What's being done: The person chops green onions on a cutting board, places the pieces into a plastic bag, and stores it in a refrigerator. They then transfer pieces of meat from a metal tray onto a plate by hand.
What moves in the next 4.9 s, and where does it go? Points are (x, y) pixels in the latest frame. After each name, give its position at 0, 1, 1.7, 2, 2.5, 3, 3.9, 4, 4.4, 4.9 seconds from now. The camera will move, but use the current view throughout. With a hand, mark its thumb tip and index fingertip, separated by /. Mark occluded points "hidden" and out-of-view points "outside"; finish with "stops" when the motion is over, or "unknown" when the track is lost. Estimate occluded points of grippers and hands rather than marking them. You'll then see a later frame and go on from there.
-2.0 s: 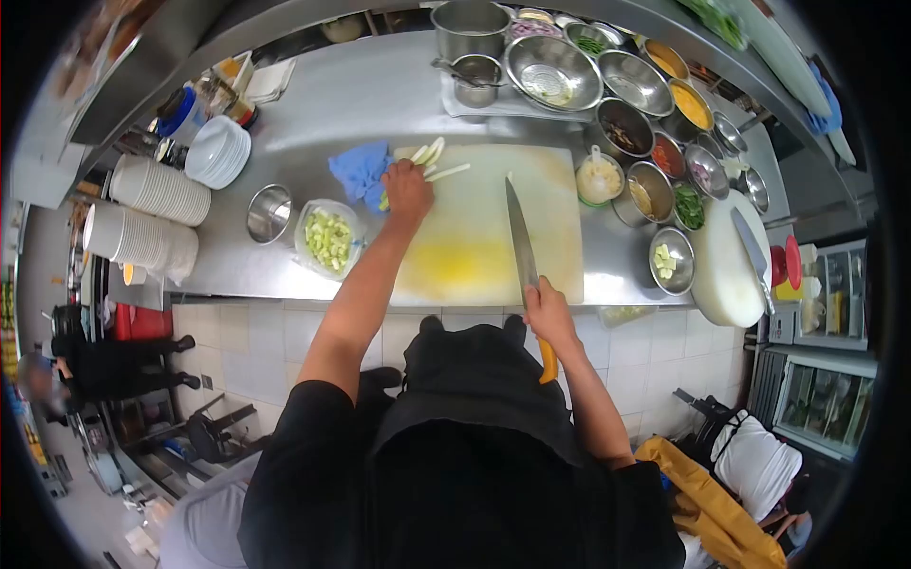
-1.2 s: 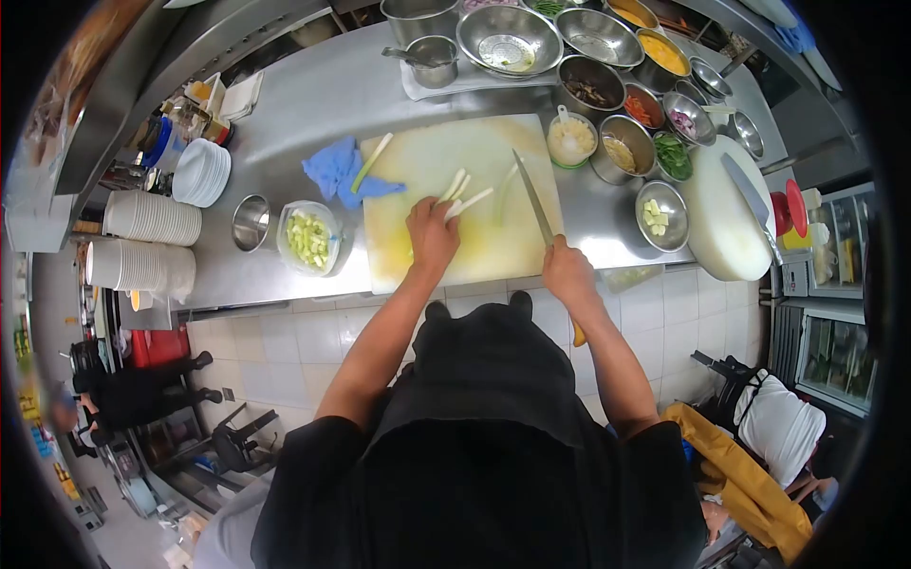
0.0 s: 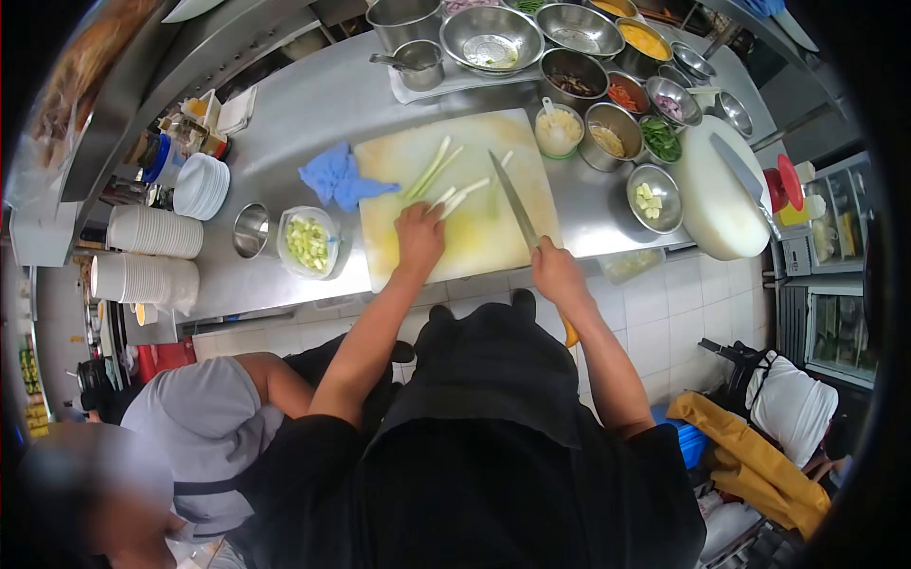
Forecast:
chef's knife with orange handle: (531, 242) (497, 259) (492, 268) (486, 268) (483, 271) (479, 269) (467, 277) (470, 268) stops
bunch of green onions: (443, 206) (433, 237) (440, 236) (439, 238) (434, 240) (431, 241) (431, 241) (434, 235) (429, 237) (427, 239)
left hand: (438, 221)/(438, 203) (439, 241)/(436, 219) (444, 238)/(446, 223) (441, 240)/(442, 225) (435, 242)/(433, 227) (432, 245)/(429, 234) (426, 253)/(424, 246) (429, 246)/(427, 238) (425, 250)/(418, 238) (419, 257)/(412, 240)
right hand: (535, 248)/(543, 248) (511, 273)/(515, 267) (507, 281)/(509, 274) (502, 282)/(504, 275) (499, 283)/(500, 274) (493, 282)/(494, 274) (480, 289)/(482, 282) (484, 279)/(485, 271) stops

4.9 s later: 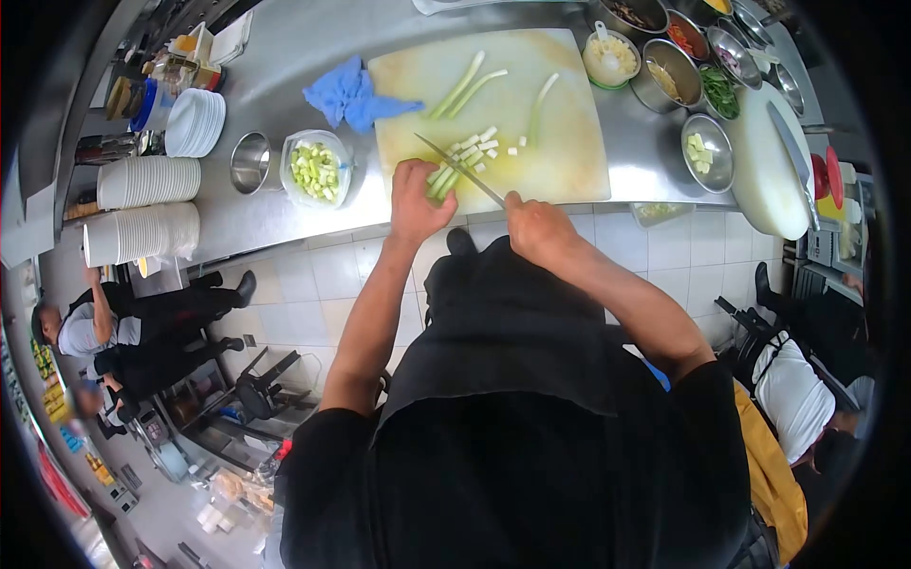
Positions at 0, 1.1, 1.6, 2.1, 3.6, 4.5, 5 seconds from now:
chef's knife with orange handle: (503, 205) (492, 210) (500, 227) (545, 195) (565, 208) (383, 197) (538, 194)
bunch of green onions: (457, 166) (454, 165) (450, 167) (460, 159) (521, 149) (314, 164) hidden
left hand: (448, 186)/(440, 167) (444, 198)/(428, 182) (436, 201)/(430, 193) (463, 203)/(437, 167) (548, 152)/(534, 129) (310, 141)/(306, 134) (404, 118)/(398, 105)
right hand: (519, 214)/(521, 209) (510, 219)/(509, 211) (521, 238)/(520, 232) (569, 213)/(567, 202) (565, 214)/(564, 220) (370, 192)/(381, 193) (547, 199)/(553, 206)

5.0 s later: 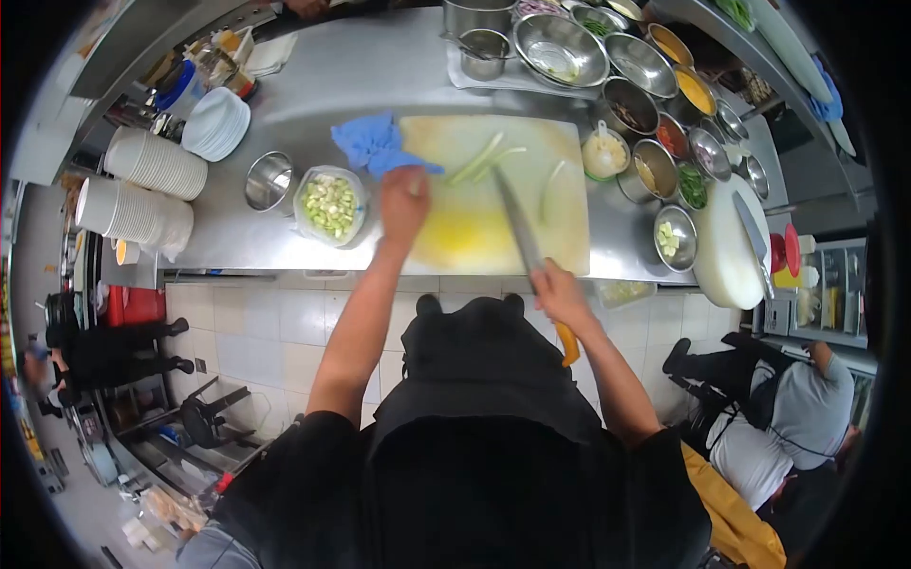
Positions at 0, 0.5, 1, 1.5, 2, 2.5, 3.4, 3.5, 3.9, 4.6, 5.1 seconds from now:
chef's knife with orange handle: (532, 263) (583, 276) (547, 260) (551, 270) (541, 273) (530, 270) (518, 271) (518, 269) (509, 272) (505, 268) (495, 270)
bunch of green onions: (481, 161) (532, 179) (492, 212) (486, 216) (483, 220) (483, 219) (480, 221) (482, 220) (479, 221) (477, 224) (473, 226)
left hand: (430, 178)/(428, 165) (547, 196)/(544, 178) (503, 220)/(509, 195) (496, 221)/(500, 201) (496, 219)/(502, 203) (495, 223)/(499, 213) (480, 231)/(483, 219) (480, 231)/(482, 220) (472, 234)/(473, 226) (463, 237)/(462, 225) (456, 242)/(455, 232)
right hand: (540, 268)/(543, 276) (585, 277)/(584, 286) (552, 267)/(556, 264) (557, 281)/(559, 275) (552, 289)/(554, 278) (539, 288)/(541, 281) (526, 290)/(527, 281) (527, 289)/(528, 280) (518, 291)/(519, 285) (518, 282)/(520, 275) (510, 284)/(511, 277)

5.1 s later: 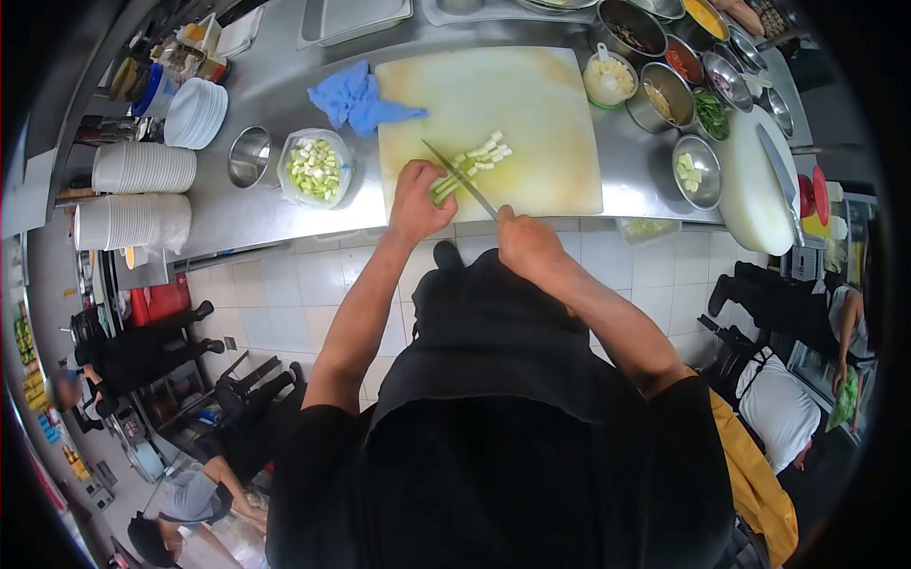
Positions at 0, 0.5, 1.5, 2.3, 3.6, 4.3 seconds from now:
chef's knife with orange handle: (494, 215) (488, 217) (496, 219) (484, 227) (447, 206) (508, 118)
bunch of green onions: (465, 169) (465, 171) (469, 163) (465, 162) (390, 157) hidden
left hand: (448, 189)/(445, 178) (444, 202)/(436, 191) (439, 192)/(427, 180) (430, 196)/(425, 188) (385, 133)/(378, 115) (275, 187)/(269, 182)
right hand: (511, 229)/(513, 221) (503, 227)/(505, 222) (516, 234)/(516, 223) (499, 244)/(499, 234) (429, 200)/(435, 202) (424, 166)/(434, 144)

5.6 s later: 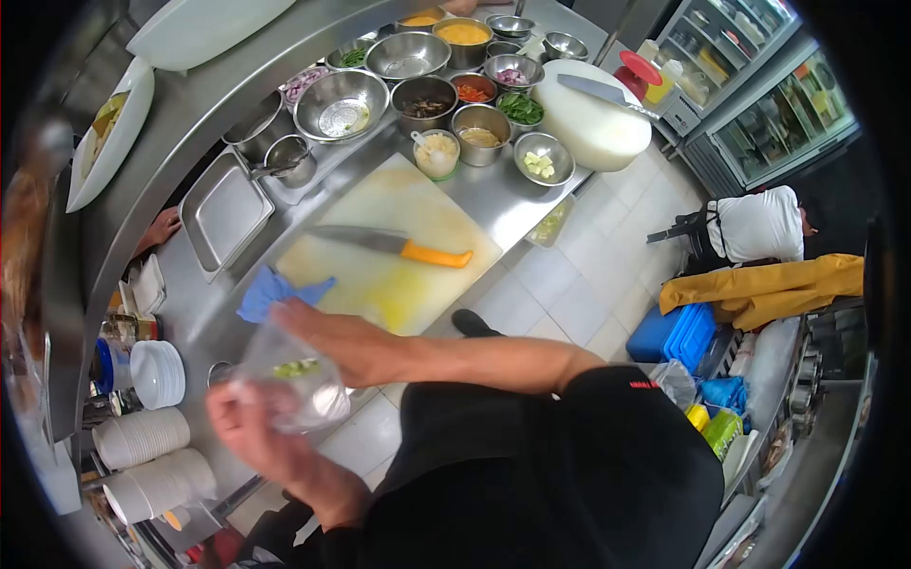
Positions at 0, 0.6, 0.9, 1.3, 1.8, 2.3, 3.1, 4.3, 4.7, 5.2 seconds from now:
clear plastic bag of chopped green onions: (292, 377) (531, 389) (592, 406) (633, 428) (577, 393) (582, 414) (568, 459) (566, 419) (613, 376) (609, 391)
left hand: (247, 394)/(249, 390) (530, 424)/(510, 365) (605, 393)/(601, 387) (645, 402)/(638, 406) (579, 388)/(574, 369) (594, 412)/(584, 396) (569, 425)/(558, 425) (601, 406)/(594, 407) (612, 400)/(603, 400) (609, 418)/(601, 408)
right hand: (314, 370)/(278, 308) (516, 382)/(509, 365) (564, 446)/(568, 436) (611, 499)/(618, 494) (638, 480)/(658, 463) (613, 399)/(579, 397) (619, 486)/(621, 481) (615, 429)/(615, 424) (590, 418)/(582, 412) (614, 416)/(620, 408)

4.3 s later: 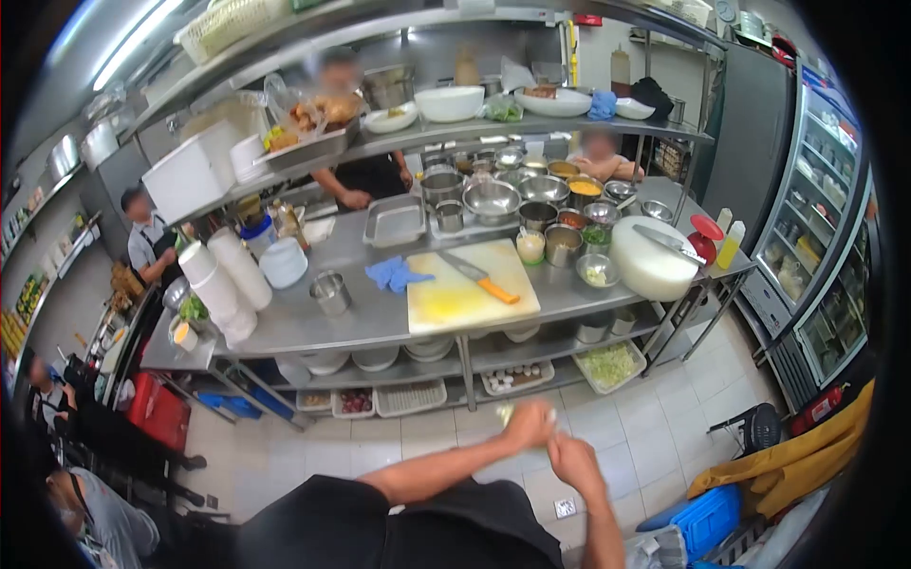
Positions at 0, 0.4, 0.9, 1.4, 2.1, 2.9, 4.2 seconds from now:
clear plastic bag of chopped green onions: (518, 417) (565, 371) (565, 407) (584, 453) (687, 377) (766, 325) (837, 316)
left hand: (551, 415)/(545, 416) (550, 366)/(546, 377) (553, 426)/(550, 413) (601, 437)/(603, 428) (690, 369)/(693, 368) (764, 326)/(765, 320) (812, 277)/(810, 277)
right hand: (553, 439)/(558, 445) (533, 398)/(529, 394) (556, 418)/(565, 416) (607, 430)/(608, 416) (698, 366)/(694, 367) (777, 316)/(774, 317) (839, 315)/(835, 317)

